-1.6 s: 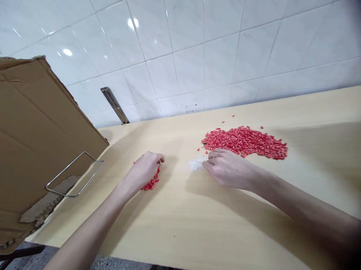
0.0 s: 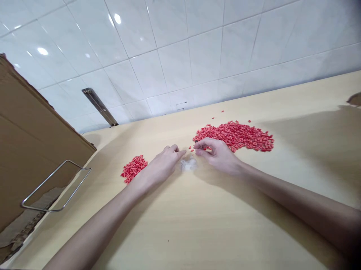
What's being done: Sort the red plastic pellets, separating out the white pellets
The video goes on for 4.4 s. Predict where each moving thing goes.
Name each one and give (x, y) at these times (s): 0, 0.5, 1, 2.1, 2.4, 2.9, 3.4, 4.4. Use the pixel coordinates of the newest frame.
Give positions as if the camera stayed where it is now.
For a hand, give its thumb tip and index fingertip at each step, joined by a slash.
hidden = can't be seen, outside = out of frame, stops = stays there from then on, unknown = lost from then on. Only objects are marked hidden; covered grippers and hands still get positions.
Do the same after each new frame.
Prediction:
small red plastic pellet: hidden hidden hidden hidden (179, 159) (175, 157) (177, 159) (187, 160)
left hand: (177, 160)/(188, 159) (172, 164)/(177, 170) unknown
right hand: (196, 152)/(192, 151) (195, 154)/(193, 154) (194, 155)/(190, 153) (191, 166)/(187, 163) (189, 162)/(189, 164) (191, 159)/(191, 155) (189, 162)/(185, 159) (189, 164)/(189, 162)

